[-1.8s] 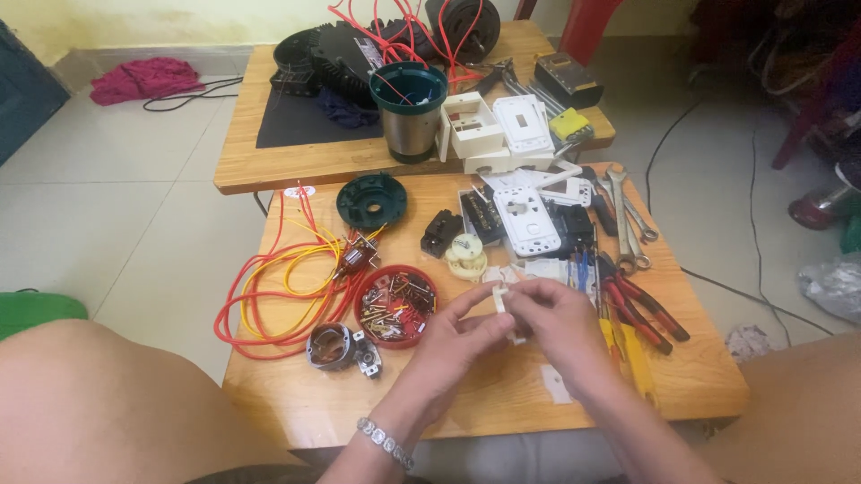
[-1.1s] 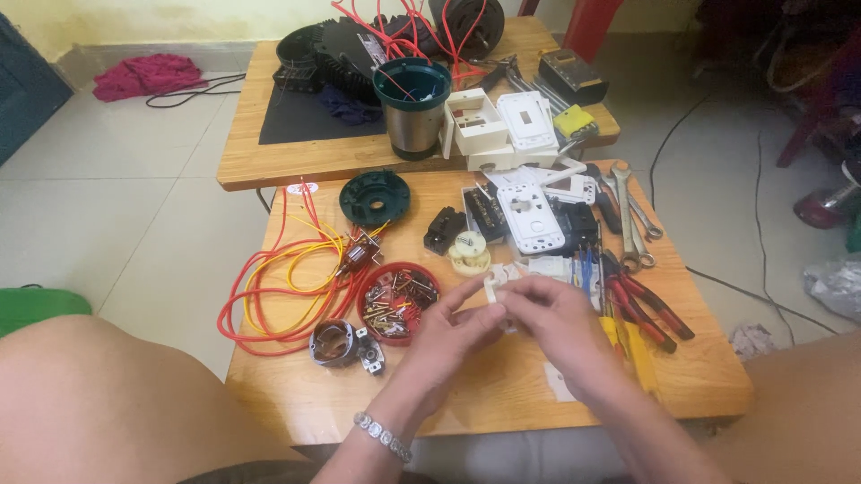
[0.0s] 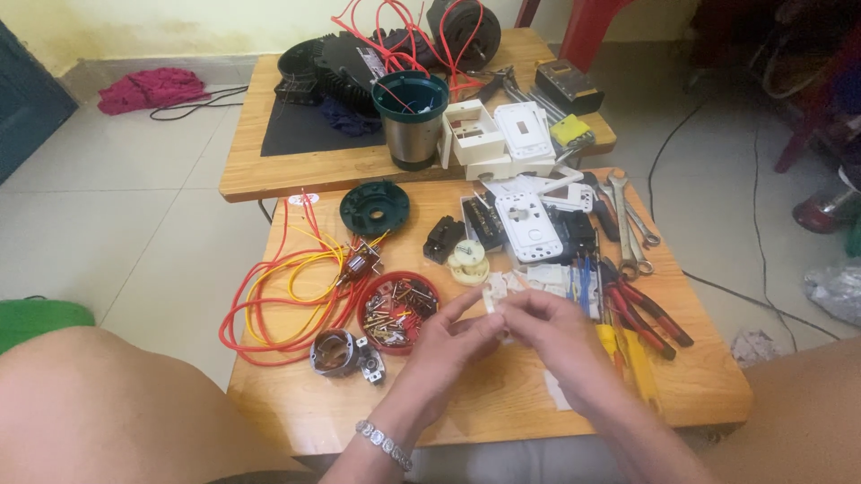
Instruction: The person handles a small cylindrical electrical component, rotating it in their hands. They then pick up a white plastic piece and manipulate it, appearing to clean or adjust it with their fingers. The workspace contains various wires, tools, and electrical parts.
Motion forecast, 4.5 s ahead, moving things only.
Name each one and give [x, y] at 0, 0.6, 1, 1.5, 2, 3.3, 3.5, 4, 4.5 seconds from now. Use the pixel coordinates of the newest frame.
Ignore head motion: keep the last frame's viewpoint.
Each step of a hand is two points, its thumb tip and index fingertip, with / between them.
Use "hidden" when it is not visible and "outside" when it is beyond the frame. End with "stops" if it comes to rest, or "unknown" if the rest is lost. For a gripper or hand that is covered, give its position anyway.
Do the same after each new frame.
right hand: [499, 312]/[495, 313] [501, 302]/[495, 292] [507, 314]/[500, 306] [495, 315]/[486, 317] [510, 307]/[508, 300] [493, 318]/[486, 323] [497, 312]/[489, 308] [512, 315]/[506, 309] [497, 312]/[490, 303]

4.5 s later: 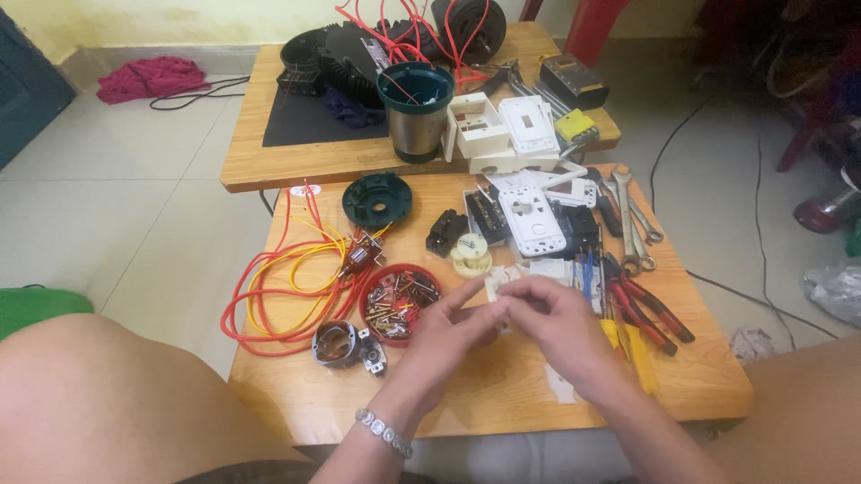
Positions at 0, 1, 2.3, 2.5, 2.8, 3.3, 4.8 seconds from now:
left hand: [504, 304]/[488, 276] [503, 307]/[489, 268] [512, 304]/[499, 267] [501, 292]/[485, 257] [510, 295]/[496, 262] [501, 284]/[484, 257] [485, 296]/[480, 274]
right hand: [500, 305]/[493, 296] [501, 309]/[507, 326] [517, 291]/[511, 294] [504, 295]/[498, 300] [511, 283]/[506, 289] [506, 286]/[491, 278] [495, 304]/[489, 300]

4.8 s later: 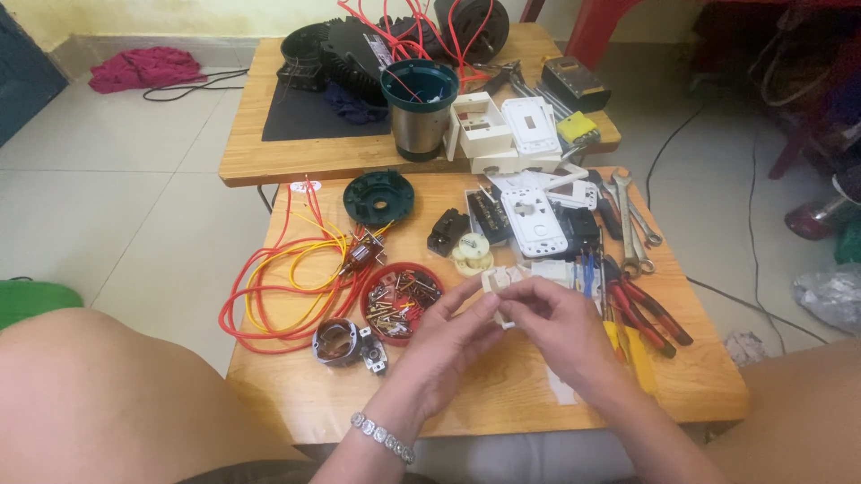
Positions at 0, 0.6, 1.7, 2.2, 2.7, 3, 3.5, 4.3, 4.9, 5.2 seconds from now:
left hand: [493, 297]/[485, 276] [499, 307]/[488, 277] [500, 294]/[492, 265] [518, 313]/[510, 270] [512, 309]/[494, 269] [509, 309]/[498, 266] [501, 298]/[493, 258] [480, 293]/[490, 277] [474, 284]/[472, 268] [500, 304]/[459, 269]
right hand: [500, 305]/[495, 301] [497, 316]/[489, 321] [505, 296]/[502, 288] [522, 300]/[514, 299] [503, 292]/[503, 288] [514, 300]/[506, 305] [507, 301]/[510, 303] [510, 281]/[509, 281] [509, 289]/[505, 280] [507, 290]/[502, 282]

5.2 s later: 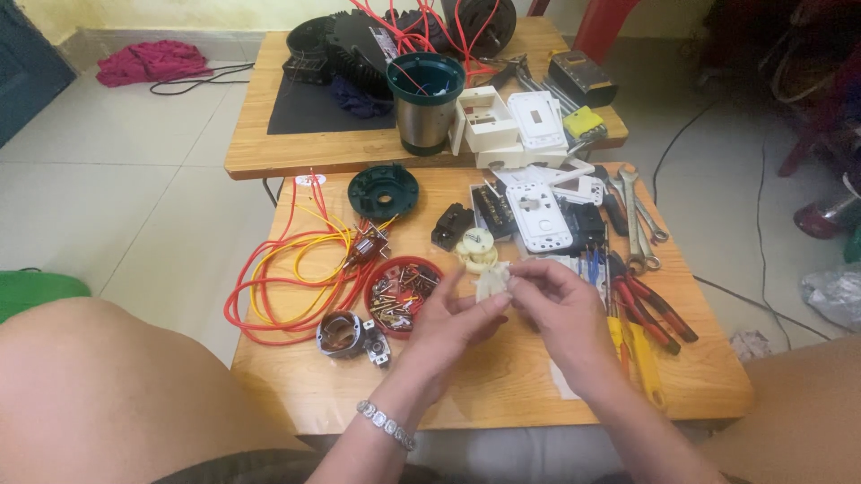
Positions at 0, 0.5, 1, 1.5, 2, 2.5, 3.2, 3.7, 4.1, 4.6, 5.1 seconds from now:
white round plastic disc: [492, 286] [508, 300] [507, 302] [513, 304] [487, 287] [500, 299] [500, 296] [498, 297] [502, 294] [497, 288] [501, 285]
left hand: [504, 298]/[464, 262] [510, 303]/[515, 284] [511, 295]/[522, 281] [516, 308]/[518, 285] [476, 283]/[486, 271] [498, 294]/[510, 284] [494, 294]/[507, 277] [495, 290]/[504, 275] [489, 300]/[502, 271] [509, 297]/[516, 300] [508, 299]/[515, 295]
right hand: [511, 283]/[507, 275] [515, 277]/[509, 268] [508, 281]/[506, 280] [517, 269]/[516, 272] [511, 287]/[504, 278] [502, 286]/[496, 274] [506, 284]/[499, 277] [501, 285]/[496, 277] [526, 275]/[520, 270] [510, 280]/[504, 274] [513, 277]/[508, 275]

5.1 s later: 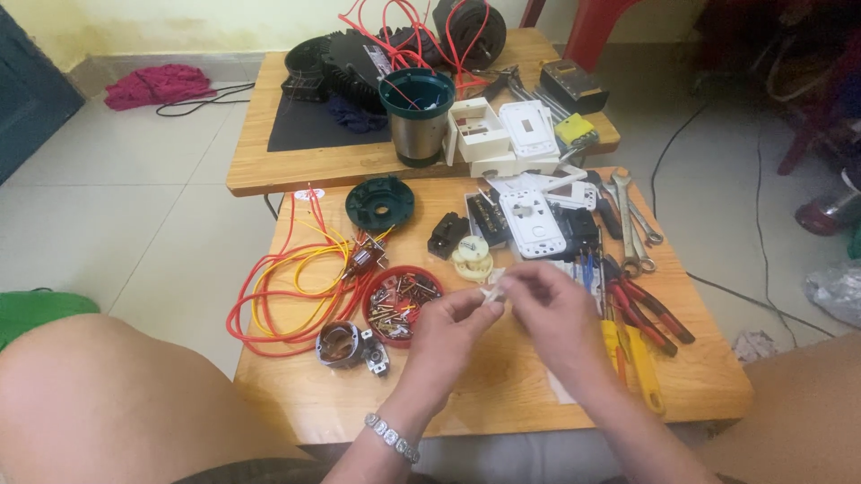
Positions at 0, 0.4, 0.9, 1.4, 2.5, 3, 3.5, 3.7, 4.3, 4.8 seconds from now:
left hand: [500, 305]/[507, 302] [501, 306]/[510, 300] [508, 309]/[500, 305] [500, 301]/[488, 294] [502, 299]/[501, 294] [499, 301]/[504, 298] [493, 293]/[505, 296] [493, 298]/[504, 294] [488, 292]/[500, 288] [483, 294]/[496, 290]
right hand: [504, 284]/[499, 282] [508, 275]/[504, 276] [509, 280]/[503, 285] [508, 294]/[514, 275] [506, 298]/[508, 281] [512, 299]/[507, 290] [506, 295]/[497, 279] [511, 284]/[506, 274] [504, 285]/[495, 283] [520, 280]/[513, 273]

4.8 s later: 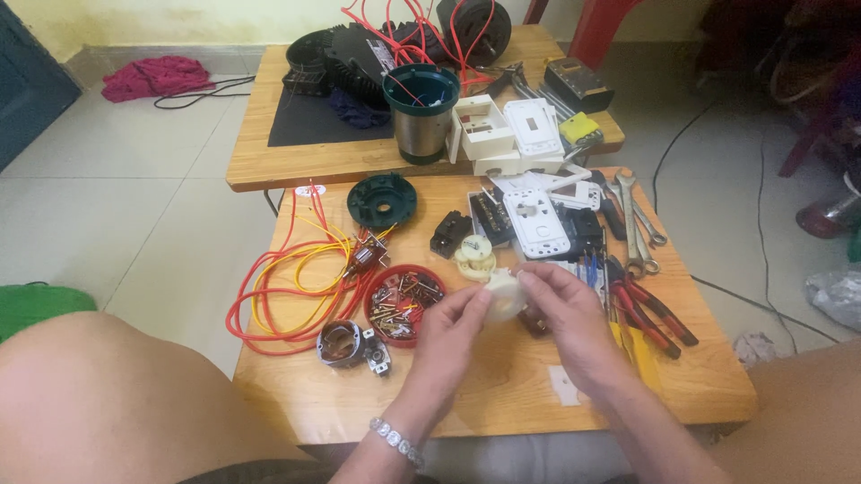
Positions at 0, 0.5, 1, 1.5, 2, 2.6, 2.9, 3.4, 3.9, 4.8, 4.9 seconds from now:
white round plastic disc: [503, 297] [496, 323] [488, 316] [492, 315] [492, 301] [485, 311] [487, 308] [488, 302] [492, 306] [483, 301] [483, 302]
left hand: [488, 295]/[500, 290] [497, 321]/[498, 307] [497, 318]/[498, 330] [504, 320]/[508, 327] [501, 306]/[499, 313] [501, 311]/[504, 315] [503, 309]/[502, 324] [505, 302]/[500, 314] [499, 303]/[491, 285] [495, 304]/[498, 309] [495, 305]/[498, 313]
right hand: [524, 281]/[517, 273] [501, 300]/[498, 288] [495, 296]/[496, 297] [498, 293]/[497, 295] [510, 288]/[506, 281] [501, 293]/[496, 294] [505, 292]/[505, 293] [508, 284]/[502, 289] [519, 281]/[511, 287] [514, 284]/[507, 275] [503, 291]/[502, 276]

